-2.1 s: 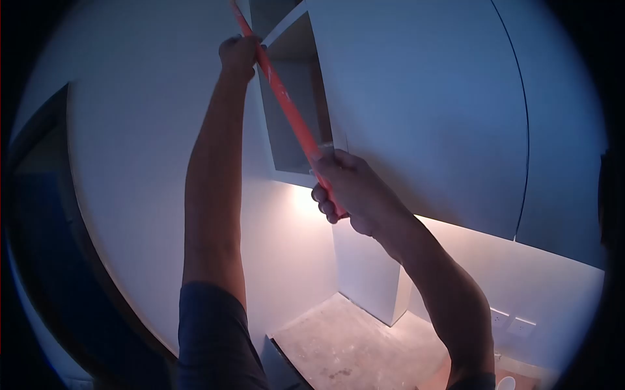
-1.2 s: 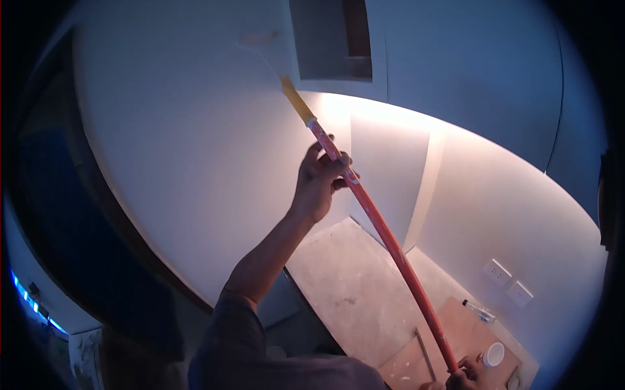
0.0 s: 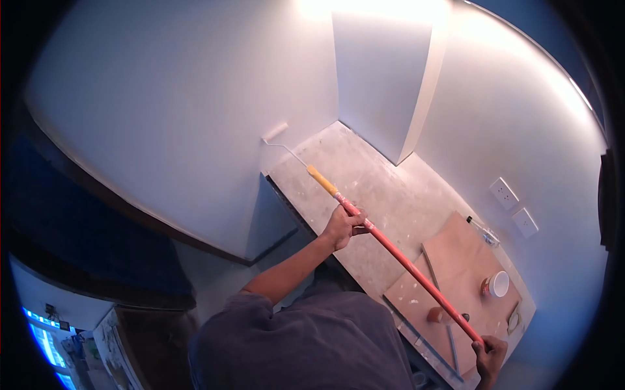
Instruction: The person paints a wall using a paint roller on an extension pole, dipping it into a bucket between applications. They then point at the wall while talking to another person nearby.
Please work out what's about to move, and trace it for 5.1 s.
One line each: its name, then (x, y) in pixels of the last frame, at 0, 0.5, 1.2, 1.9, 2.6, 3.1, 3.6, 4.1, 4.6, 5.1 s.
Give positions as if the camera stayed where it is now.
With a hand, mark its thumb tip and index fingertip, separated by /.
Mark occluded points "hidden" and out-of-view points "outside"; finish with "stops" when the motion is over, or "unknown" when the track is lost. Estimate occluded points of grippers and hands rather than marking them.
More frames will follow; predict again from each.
paint roller on red extension pole: (376, 233) (384, 240) (395, 227) (400, 154) (389, 183) (388, 229) (388, 193) (366, 38) hidden hidden
left hand: (366, 215)/(360, 211) (371, 219)/(366, 220) (364, 198)/(372, 203) (380, 125)/(387, 125) (373, 162)/(379, 159) (370, 208)/(377, 216) (371, 164)/(379, 163) outside (299, 145)/(290, 112) (289, 203)/(285, 192)
right hand: (477, 346)/(481, 343) (477, 341)/(483, 339) (507, 333)/(515, 330) (511, 321)/(508, 321) (503, 330)/(505, 324) (495, 336)/(499, 332) (491, 337)/(493, 330) (496, 323)/(507, 319) unknown

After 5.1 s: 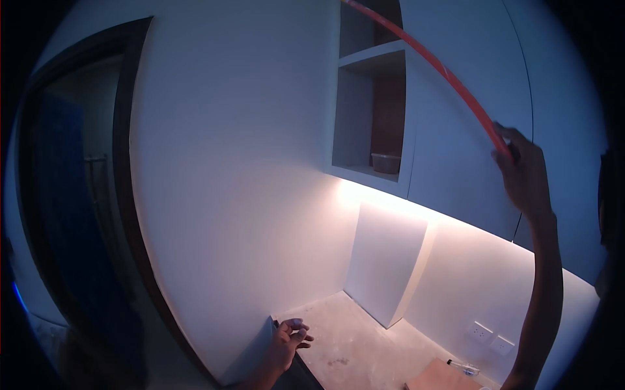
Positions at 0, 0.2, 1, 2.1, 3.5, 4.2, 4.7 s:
paint roller on red extension pole: (400, 34) (390, 10) (419, 130) outside outside outside outside
left hand: (304, 331)/(301, 325) (299, 334)/(296, 326) (263, 342)/(263, 334) outside outside outside outside
right hand: (503, 153)/(500, 127) (488, 104)/(486, 82) (494, 320)/(503, 296) unknown

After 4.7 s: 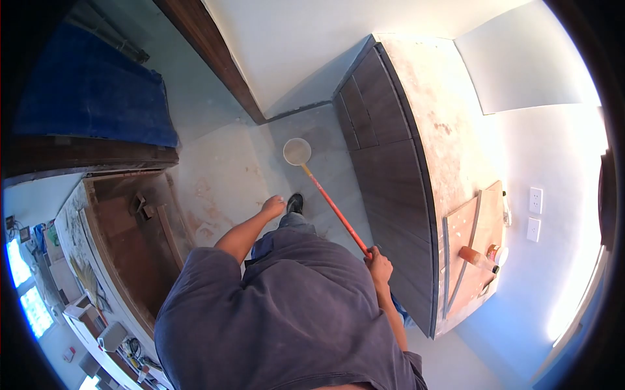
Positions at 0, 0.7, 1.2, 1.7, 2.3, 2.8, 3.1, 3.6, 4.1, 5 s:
paint roller on red extension pole: (326, 197) (327, 201) (327, 203) (329, 202) (324, 195) (327, 198) (325, 198) (327, 197) (327, 197) (368, 246)
left hand: (286, 203)/(281, 201) (284, 217)/(281, 231) (283, 221)/(275, 224) (276, 213)/(272, 215) (274, 210)/(271, 210) (276, 210)/(273, 210) (276, 208)/(273, 209) (273, 213)/(270, 214) (277, 210)/(274, 210) (333, 240)/(331, 240)
right hand: (367, 258)/(371, 253) (371, 263)/(374, 258) (369, 264)/(373, 259) (373, 265)/(376, 258) (367, 250)/(370, 245) (374, 255)/(377, 250) (371, 252)/(373, 246) (375, 253)/(377, 247) (376, 260)/(379, 255) (403, 306)/(406, 304)

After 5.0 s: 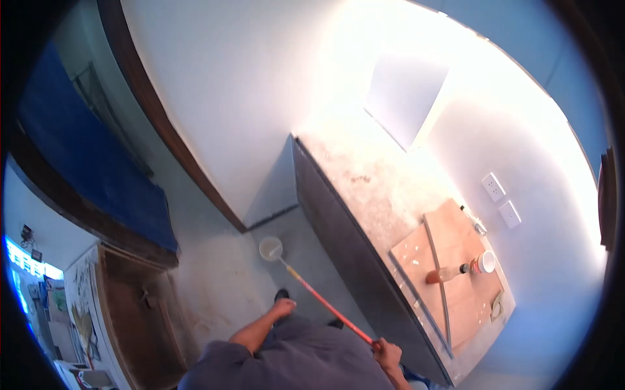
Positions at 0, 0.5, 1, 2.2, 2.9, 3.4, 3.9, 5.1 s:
paint roller on red extension pole: (312, 292) (334, 256) (369, 188) (378, 40) hidden hidden hidden (388, 162)

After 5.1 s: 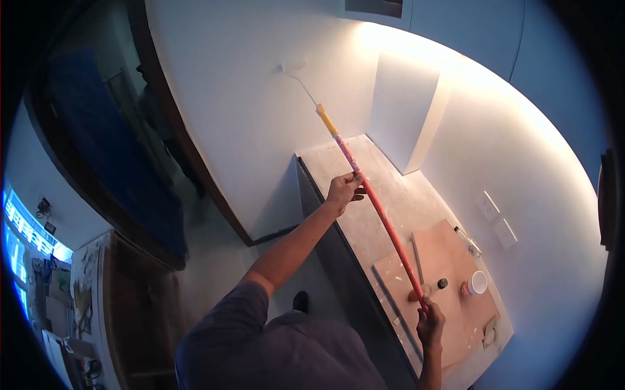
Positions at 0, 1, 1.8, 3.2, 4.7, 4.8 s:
paint roller on red extension pole: (357, 174) (358, 207) (362, 178) (344, 184) (332, 235) (333, 236)
left hand: (361, 174)/(366, 180) (361, 205)/(362, 210) (365, 176)/(368, 180) (346, 183)/(349, 187) (334, 232)/(336, 235) (334, 234)/(336, 238)
right hand: (422, 311)/(426, 297) (411, 326)/(415, 313) (420, 308)/(425, 293) (405, 316)/(407, 304) (383, 334)/(383, 335) (383, 334)/(383, 335)

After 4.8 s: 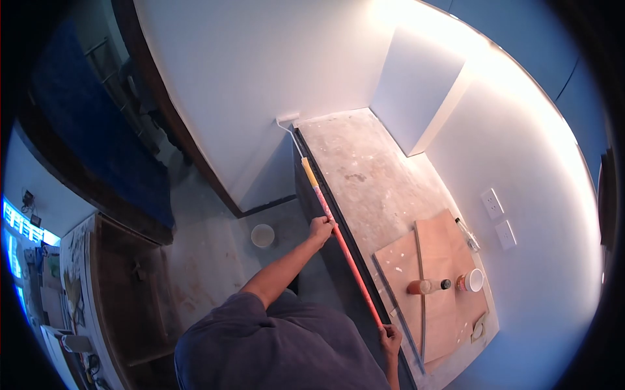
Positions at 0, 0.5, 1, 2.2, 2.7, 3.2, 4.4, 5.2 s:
paint roller on red extension pole: (333, 222) (336, 214) (344, 155) (359, 207) (380, 175) (396, 133) (399, 62) (367, 91)
left hand: (334, 219)/(336, 223) (338, 213)/(340, 217) (348, 152)/(351, 152) (366, 218)/(369, 221) (389, 187)/(389, 191) (402, 135)/(404, 138) (423, 133)/(430, 111) unknown
right hand: (381, 328)/(381, 329) (387, 325)/(387, 325) (383, 298)/(382, 300) (411, 317)/(410, 317) (421, 301)/(417, 303) (426, 279)/(422, 278) (428, 264)/(444, 249) (403, 281)/(414, 268)

